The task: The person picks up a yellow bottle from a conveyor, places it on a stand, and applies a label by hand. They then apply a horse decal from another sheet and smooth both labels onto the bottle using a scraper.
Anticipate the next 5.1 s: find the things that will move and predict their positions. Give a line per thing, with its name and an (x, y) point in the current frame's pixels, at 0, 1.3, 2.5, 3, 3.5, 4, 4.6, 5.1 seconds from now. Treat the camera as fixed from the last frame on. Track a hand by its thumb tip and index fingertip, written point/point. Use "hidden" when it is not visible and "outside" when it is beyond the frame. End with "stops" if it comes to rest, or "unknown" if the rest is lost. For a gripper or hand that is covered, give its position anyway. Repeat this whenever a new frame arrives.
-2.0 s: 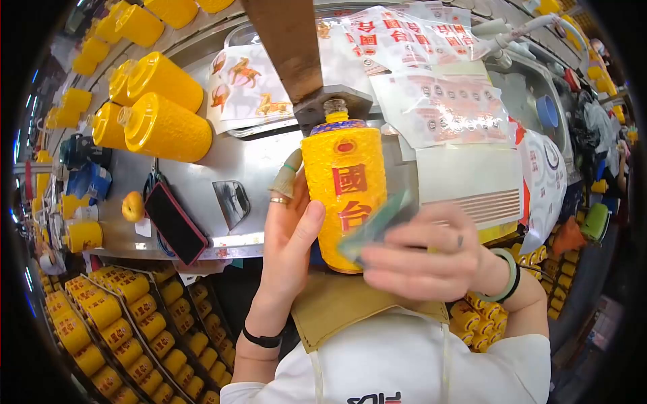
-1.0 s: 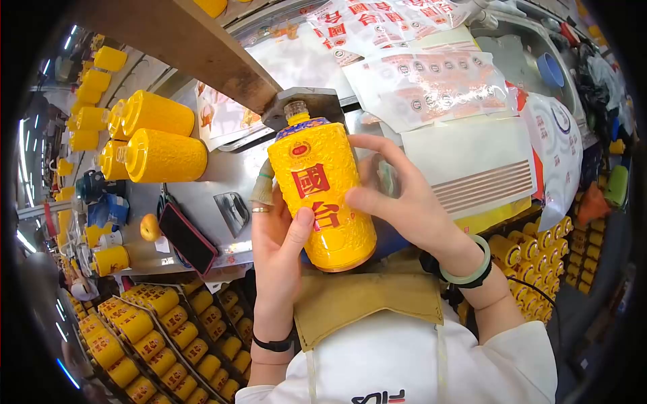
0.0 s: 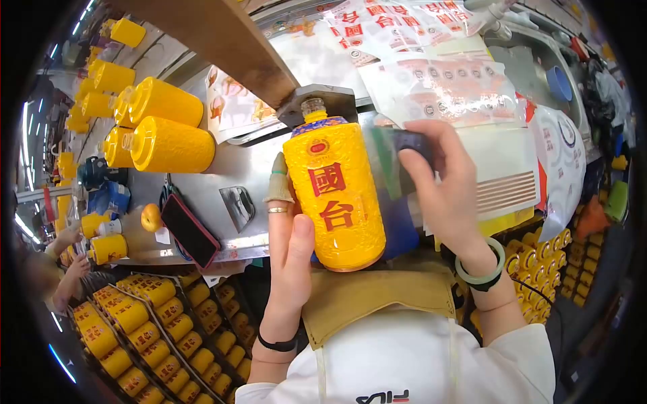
green and black scraper: (396, 157) (329, 262) (381, 173) (381, 154) (391, 160) (397, 153) (396, 149) (309, 226)
left hand: (303, 210)/(293, 153) (236, 208)/(258, 155) (266, 228)/(267, 160) (310, 163)/(290, 124) (336, 232)/(331, 171) (335, 234)/(326, 170) (323, 243)/(328, 195) (238, 249)/(257, 174)
right hand: (406, 155)/(407, 132) (345, 282)/(315, 286) (389, 162)/(385, 130) (334, 161)/(357, 149) (357, 150)/(359, 156) (374, 137)/(366, 153) (376, 137)/(365, 154) (326, 263)/(307, 260)

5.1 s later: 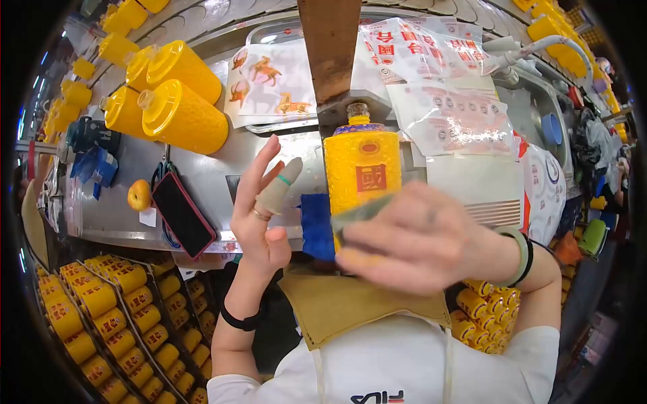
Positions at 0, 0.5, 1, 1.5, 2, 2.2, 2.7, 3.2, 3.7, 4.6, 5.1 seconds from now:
yellow bottle with red characters: (364, 182) (364, 182) (364, 182) (364, 182) (364, 193) stops
green and black scraper: (359, 217) (356, 318) (465, 191) (486, 175) (507, 158) (446, 256) (435, 238) (425, 242) (427, 242) (426, 243) (423, 214)
small round seal decal: hidden hidden hidden hidden (477, 137) (391, 240) (373, 234) stops
left hand: (285, 233)/(296, 162) (284, 228)/(293, 175) (329, 184)/(315, 136) (324, 193)/(312, 150) (322, 205)/(319, 166) (312, 223)/(326, 179) (365, 254)/(326, 186) (377, 259)/(326, 189) stops
right hand: (369, 255)/(356, 250) (392, 308)/(382, 312) (447, 191)/(450, 179) (499, 114)/(505, 119) (485, 148)/(494, 146) (403, 255)/(417, 250) (405, 234)/(407, 228) (387, 249)/(405, 233) (392, 244)/(406, 234) (388, 251)/(404, 232) (427, 216)/(430, 189)

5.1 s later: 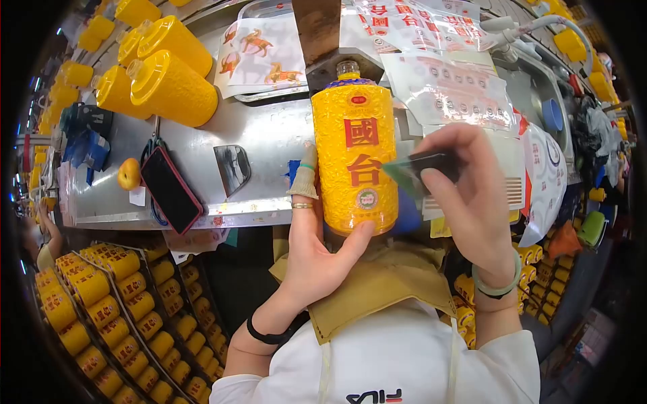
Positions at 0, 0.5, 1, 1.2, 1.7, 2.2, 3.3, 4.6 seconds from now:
yellow bottle with red characters: (356, 157) (356, 155) (356, 156) (354, 157) (356, 156) (356, 156) (365, 155) (472, 263)
green and black scraper: (420, 172) (436, 161) (421, 217) (402, 237) (401, 249) (412, 239) (424, 239) (451, 243)
small round seal decal: (367, 199) (365, 200) (363, 200) (360, 200) (391, 192) (364, 196) (345, 193) hidden
left hand: (371, 224)/(318, 152) (374, 221)/(321, 148) (377, 218)/(323, 149) (378, 242)/(321, 153) (365, 225)/(320, 158) (354, 224)/(319, 158) (339, 223)/(331, 205) (469, 247)/(485, 247)
right hand: (424, 174)/(427, 145) (441, 159)/(434, 136) (430, 206)/(431, 194) (415, 222)/(419, 206) (408, 235)/(412, 222) (420, 223)/(422, 213) (431, 222)/(440, 208) (473, 226)/(473, 216)

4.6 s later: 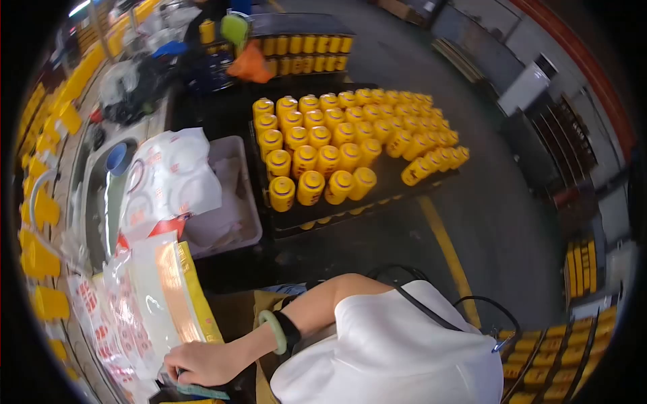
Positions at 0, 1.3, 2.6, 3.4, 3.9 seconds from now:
yellow bottle with red characters: (197, 402) outside stops
green and black scraper: (202, 390) outside outside outside outside
left hand: (200, 372)/(187, 380) outside outside stops
right hand: (184, 381)/(180, 376) (186, 403)/(179, 402) outside outside outside

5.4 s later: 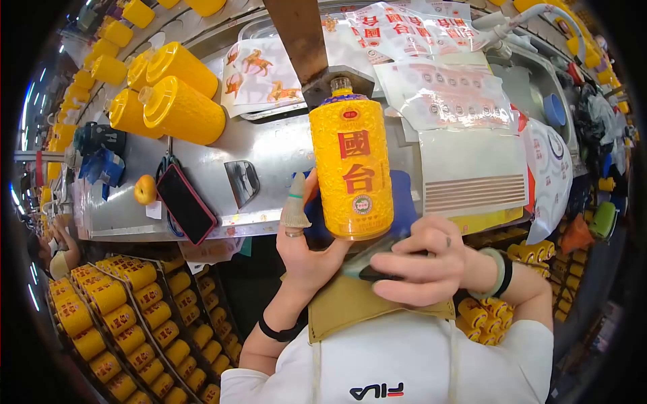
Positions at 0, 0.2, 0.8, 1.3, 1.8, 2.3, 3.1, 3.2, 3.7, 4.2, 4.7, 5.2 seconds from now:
green and black scraper: (372, 263) (389, 242) (443, 205) (439, 180) (494, 123) (426, 50) (432, 74) (432, 79) (438, 117) (413, 62) (409, 147) (410, 147)
left hand: (355, 225)/(310, 178) (350, 231)/(339, 217) (361, 224)/(293, 189) (371, 225)/(318, 172) (368, 219)/(320, 171) (372, 224)/(320, 166) (309, 207)/(304, 165) (310, 206)/(305, 164) (335, 185)/(297, 128) (358, 170)/(320, 116) (325, 157)/(316, 117) (325, 159)/(314, 118)
right hand: (388, 268)/(381, 278) (401, 228)/(402, 216) (458, 194)/(453, 179) (404, 199)/(425, 145) (482, 121)/(479, 119) (415, 52)/(408, 51) (320, 20)/(323, 13) (324, 16)/(327, 7) (425, 126)/(342, 100) (368, 88)/(351, 42) (364, 153)/(378, 106) (367, 156)/(379, 107)

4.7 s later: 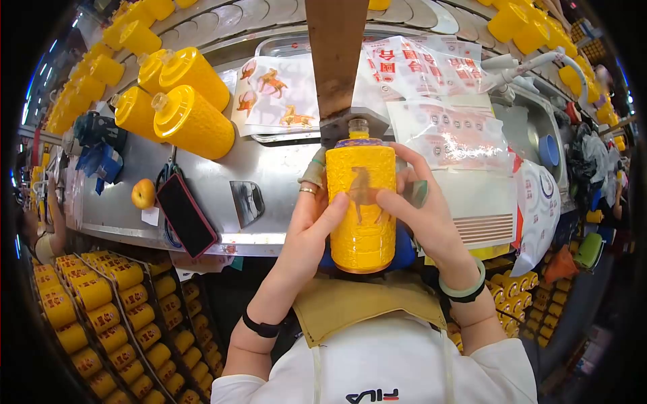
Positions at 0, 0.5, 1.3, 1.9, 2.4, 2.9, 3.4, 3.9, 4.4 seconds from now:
horse decal: (366, 196) (367, 199) (368, 199) (367, 199) (367, 199) hidden hidden hidden (341, 195)
left hand: (341, 196)/(332, 154) (340, 198)/(330, 153) (354, 204)/(328, 154) (346, 197)/(332, 155) (348, 196)/(332, 155) (408, 190)/(413, 179) (442, 212)/(441, 195) unknown
right hand: (376, 196)/(391, 149) (379, 198)/(392, 150) (389, 189)/(393, 151) (381, 193)/(392, 150) (385, 193)/(392, 150) (371, 164)/(364, 146) (434, 176)/(423, 157) unknown

